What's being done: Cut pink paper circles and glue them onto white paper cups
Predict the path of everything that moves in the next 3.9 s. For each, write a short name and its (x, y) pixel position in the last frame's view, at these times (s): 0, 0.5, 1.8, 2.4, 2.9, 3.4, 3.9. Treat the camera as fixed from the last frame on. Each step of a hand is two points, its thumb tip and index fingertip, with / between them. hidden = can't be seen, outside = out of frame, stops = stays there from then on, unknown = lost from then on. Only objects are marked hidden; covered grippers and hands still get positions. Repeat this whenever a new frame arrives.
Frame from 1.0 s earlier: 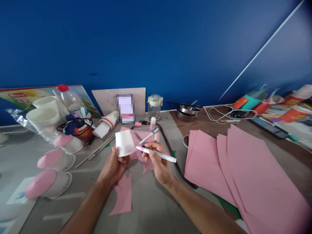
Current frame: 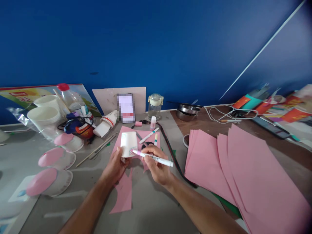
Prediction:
left hand: (122, 147)/(126, 150) (121, 146)/(125, 150) (116, 142)/(124, 146) (117, 143)/(125, 146) (118, 143)/(126, 146) (115, 142)/(124, 146) (118, 142)/(126, 146)

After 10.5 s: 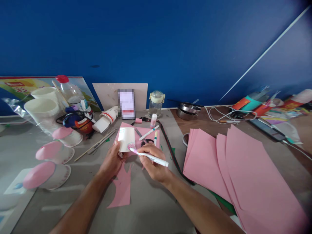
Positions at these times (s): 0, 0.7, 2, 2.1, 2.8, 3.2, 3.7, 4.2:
white marker with pink tip: (150, 157) (150, 156) (152, 148) (151, 149) (151, 149) (151, 148) (152, 147) (149, 149)
left hand: (119, 141)/(123, 147) (118, 140)/(122, 147) (124, 142)/(126, 139) (124, 141)/(126, 138) (123, 142)/(127, 140) (123, 143)/(126, 138) (131, 147)/(129, 135) (136, 151)/(128, 134)
right hand: (141, 156)/(137, 154) (142, 156)/(138, 156) (145, 147)/(142, 137) (144, 147)/(141, 138) (144, 148)/(141, 138) (145, 147)/(142, 138) (146, 146)/(143, 136) (143, 148)/(141, 139)

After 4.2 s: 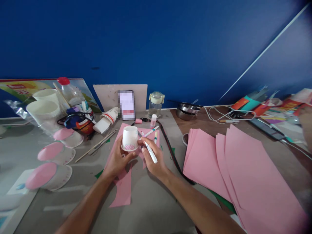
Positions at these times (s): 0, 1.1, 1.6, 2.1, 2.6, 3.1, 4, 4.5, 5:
white marker with pink tip: (149, 149) (147, 160) stops
right hand: (143, 148)/(141, 139) (140, 158)/(133, 153) (139, 156)/(132, 154) (139, 156)/(133, 154) (141, 155)/(134, 152) (140, 156)/(133, 154) stops

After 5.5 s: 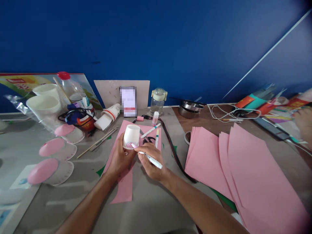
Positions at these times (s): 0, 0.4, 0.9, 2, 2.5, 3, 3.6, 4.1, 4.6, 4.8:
white marker with pink tip: (148, 157) (148, 158) (147, 157) (151, 154) (154, 150) (151, 149) (151, 150) (151, 153) (151, 152) (151, 149)
right hand: (141, 155)/(134, 152) (140, 156)/(133, 154) (140, 155)/(134, 153) (144, 154)/(138, 148) (148, 147)/(146, 136) (144, 149)/(143, 139) (144, 150)/(144, 138) (146, 156)/(142, 143) (146, 153)/(143, 141) (145, 150)/(143, 137)

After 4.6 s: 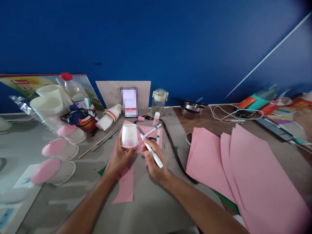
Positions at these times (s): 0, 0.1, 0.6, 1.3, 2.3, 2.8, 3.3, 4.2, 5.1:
white paper cup with pink pattern: (130, 136) (129, 135) (136, 139) (142, 140) (139, 143) (138, 142) (136, 144) (135, 147) (135, 147)
white marker with pink tip: (152, 152) (152, 150) (154, 147) (158, 144) (153, 146) (152, 147) (150, 148) (153, 160) (146, 163)
small white marker cap: hidden hidden (129, 156) hidden hidden hidden hidden (110, 138) (117, 141)
left hand: (135, 145)/(127, 133) (136, 145)/(127, 133) (141, 151)/(132, 134) (140, 154)/(138, 136) (132, 146)/(134, 139) (131, 145)/(132, 139) (130, 144)/(130, 140) (113, 135)/(111, 130) (115, 140)/(116, 142)
right hand: (147, 153)/(144, 141) (146, 151)/(144, 138) (142, 149)/(150, 133) (151, 142)/(153, 131) (147, 144)/(145, 135) (146, 145)/(143, 136) (145, 147)/(141, 138) (146, 162)/(141, 149) (142, 165)/(136, 157)

